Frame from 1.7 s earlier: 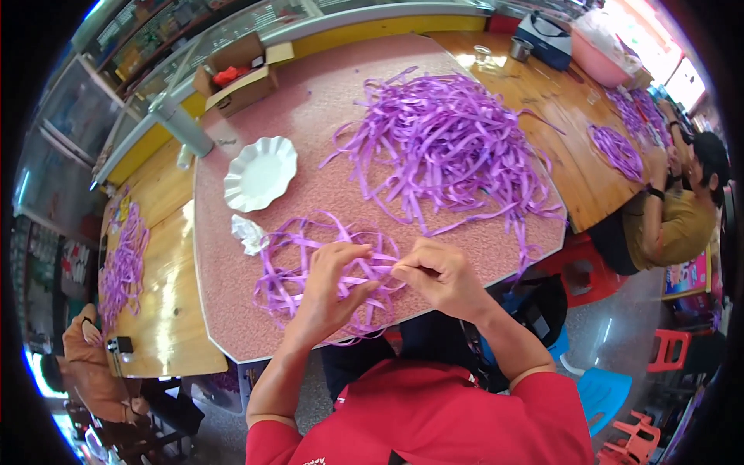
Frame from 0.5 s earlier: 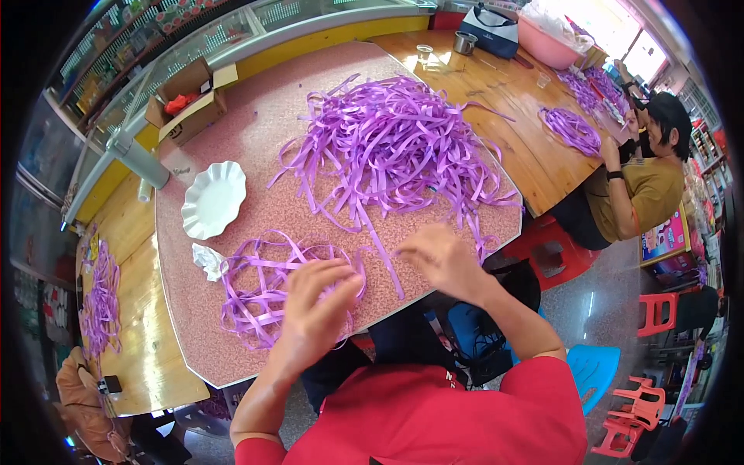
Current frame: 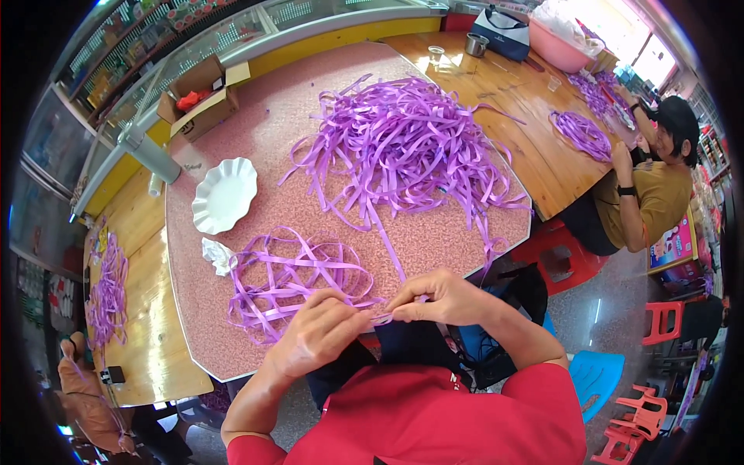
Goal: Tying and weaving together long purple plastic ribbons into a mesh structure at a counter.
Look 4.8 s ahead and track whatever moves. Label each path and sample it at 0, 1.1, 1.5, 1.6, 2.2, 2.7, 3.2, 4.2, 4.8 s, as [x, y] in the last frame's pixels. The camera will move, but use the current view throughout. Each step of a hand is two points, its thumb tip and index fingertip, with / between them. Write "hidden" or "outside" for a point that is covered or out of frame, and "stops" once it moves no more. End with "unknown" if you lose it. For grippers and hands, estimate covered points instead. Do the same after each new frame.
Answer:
purple ribbon strand: [379, 315] [414, 249] [412, 274] [412, 269] [410, 250] [346, 252] [391, 286] [378, 283] [380, 277]
left hand: [357, 333]/[365, 316] [191, 276]/[185, 265] [458, 308]/[465, 272] [451, 282]/[466, 250] [328, 244]/[351, 216] [217, 257]/[230, 232] [320, 266]/[341, 246] [364, 277]/[364, 268] [374, 279]/[374, 271]
right hand: [401, 317]/[395, 312] [493, 217]/[485, 206] [470, 266]/[463, 248] [464, 272]/[457, 254] [484, 258]/[485, 243] [562, 231]/[558, 221] [477, 238]/[472, 226] [382, 258]/[372, 247] [386, 275]/[375, 259]

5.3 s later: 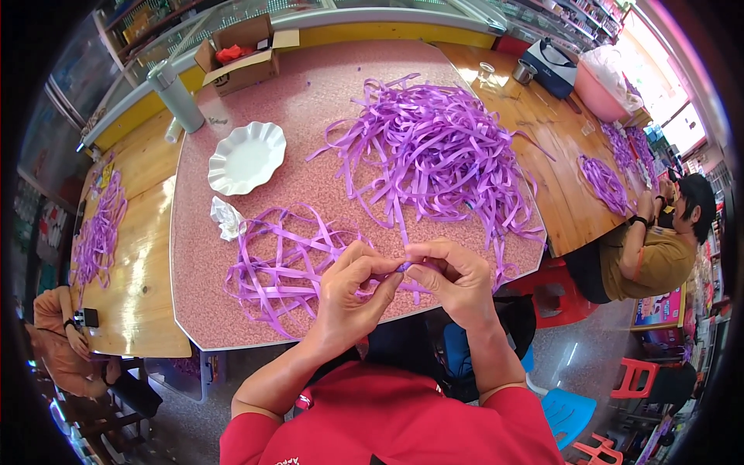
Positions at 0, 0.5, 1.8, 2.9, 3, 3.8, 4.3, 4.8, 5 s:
purple ribbon strand: [405, 274] [403, 281] [405, 276] [404, 273] [402, 272] [323, 231] hidden hidden hidden
purple ribbon strand: [402, 227] [402, 227] [402, 227] [402, 227] [402, 227] [408, 250] [426, 236] [414, 248] [409, 241]
left hand: [395, 277]/[397, 266] [397, 281]/[396, 271] [401, 280]/[399, 276] [397, 268]/[401, 283] [395, 267]/[402, 284] [272, 252]/[268, 236] [421, 299]/[432, 293] [397, 310]/[394, 306] [368, 291]/[362, 286]
right hand: [411, 270]/[407, 258] [410, 276]/[410, 271] [407, 279]/[407, 269] [406, 289]/[407, 281] [406, 286]/[406, 276] [418, 233]/[421, 226] [432, 263]/[426, 264] [393, 311]/[392, 279] [371, 298]/[370, 274]

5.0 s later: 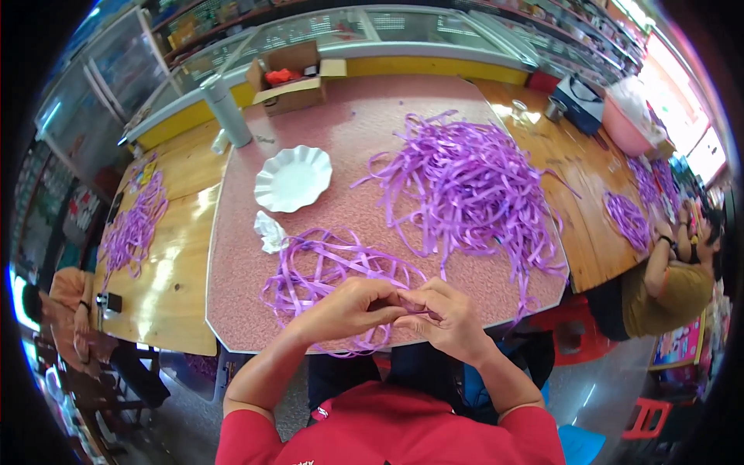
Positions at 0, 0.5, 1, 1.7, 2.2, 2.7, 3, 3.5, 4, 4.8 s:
purple ribbon strand: [442, 270] [422, 271] [416, 278] [423, 283] [427, 291] [418, 291] stops
left hand: [401, 312]/[395, 308] [310, 209]/[299, 200] [407, 263]/[407, 283] [411, 276]/[418, 286] [411, 296]/[408, 296] [410, 301]/[408, 294] [414, 310]/[415, 302] [410, 284]/[411, 284] [414, 298]/[415, 283] [411, 294]/[404, 277]
right hand: [402, 319]/[404, 297] [436, 274]/[436, 273] [423, 288]/[423, 280] [434, 292]/[432, 281] [447, 287]/[442, 276] [423, 294]/[420, 296] [422, 290]/[418, 297] [425, 301]/[428, 294] [425, 299]/[428, 291] [423, 296]/[424, 295]

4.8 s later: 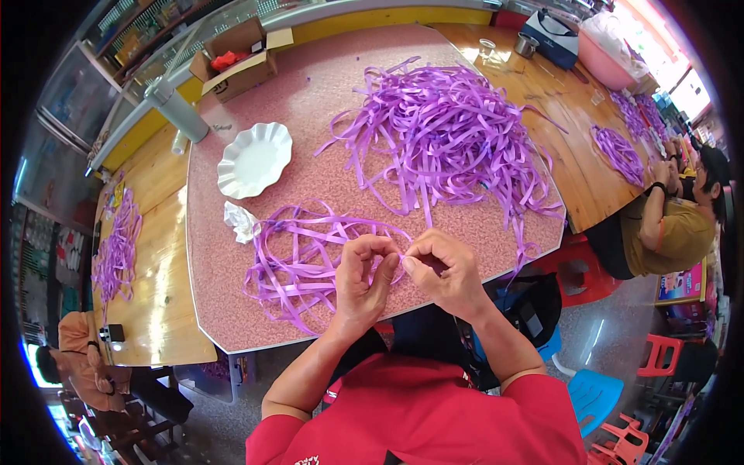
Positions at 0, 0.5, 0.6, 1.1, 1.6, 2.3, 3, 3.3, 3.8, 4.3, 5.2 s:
purple ribbon strand: [402, 256] [406, 247] [407, 248] [402, 253] [407, 260] [423, 266] stops
left hand: [396, 258]/[384, 241] [396, 259]/[399, 243] [396, 259]/[400, 245] [398, 262]/[393, 253] [398, 266]/[397, 258] [408, 271]/[404, 263] [410, 271]/[404, 267] [409, 269]/[402, 267] [410, 270]/[404, 266] [407, 274]/[403, 265] [416, 284]/[415, 261]
right hand: [409, 259]/[409, 258] [415, 249]/[405, 253] [417, 250]/[406, 253] [413, 262]/[407, 255] [418, 269]/[413, 260] [425, 272]/[415, 261] [423, 275]/[419, 262] [424, 273]/[420, 260] [424, 276]/[421, 265] [421, 274]/[418, 265] [426, 275]/[426, 270]

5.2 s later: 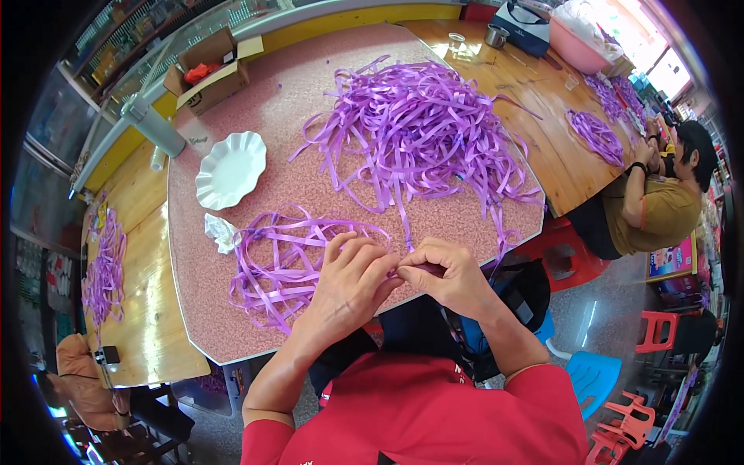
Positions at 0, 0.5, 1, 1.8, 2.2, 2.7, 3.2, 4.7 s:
purple ribbon strand: [401, 263] [389, 293] [371, 313] [434, 258] [383, 243] [368, 264] [346, 266] [365, 253]
left hand: [396, 281]/[393, 258] [371, 304]/[366, 303] [305, 316]/[314, 325] [418, 307]/[427, 289] [298, 287]/[307, 290] [335, 277]/[343, 284] [335, 271]/[341, 283] [361, 271]/[355, 266]
right hand: [405, 272]/[405, 266] [404, 290]/[403, 287] [422, 317]/[420, 308] [468, 227]/[449, 195] [470, 207]/[468, 188] [373, 259]/[367, 233] [352, 276]/[347, 267] [367, 256]/[363, 261]

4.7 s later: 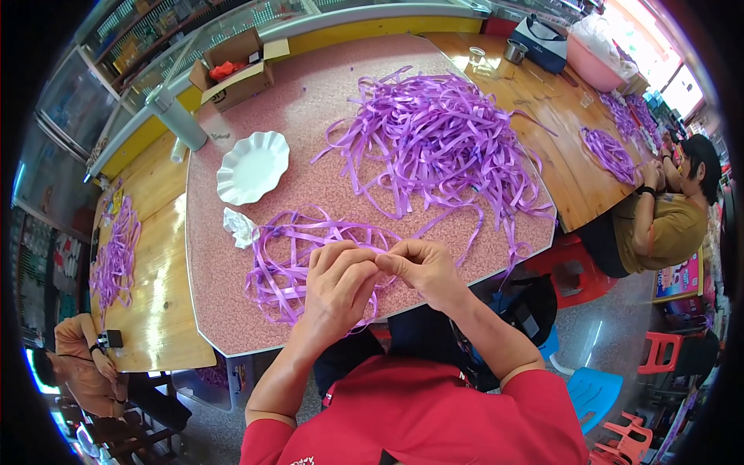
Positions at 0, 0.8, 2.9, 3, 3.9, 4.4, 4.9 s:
purple ribbon strand: [381, 256] [374, 269] [379, 265] [375, 264] [374, 255] [375, 264] [379, 269]
left hand: [377, 273]/[372, 267] [364, 252]/[374, 257] [370, 271]/[365, 263] [365, 272]/[361, 263] [371, 269]/[367, 260] [370, 271]/[362, 266] [374, 278]/[368, 272]
right hand: [384, 258]/[379, 263] [385, 272]/[380, 268] [383, 261]/[380, 260] [385, 264]/[381, 261] [389, 256]/[377, 260] [385, 271]/[379, 260] [387, 275]/[383, 267]

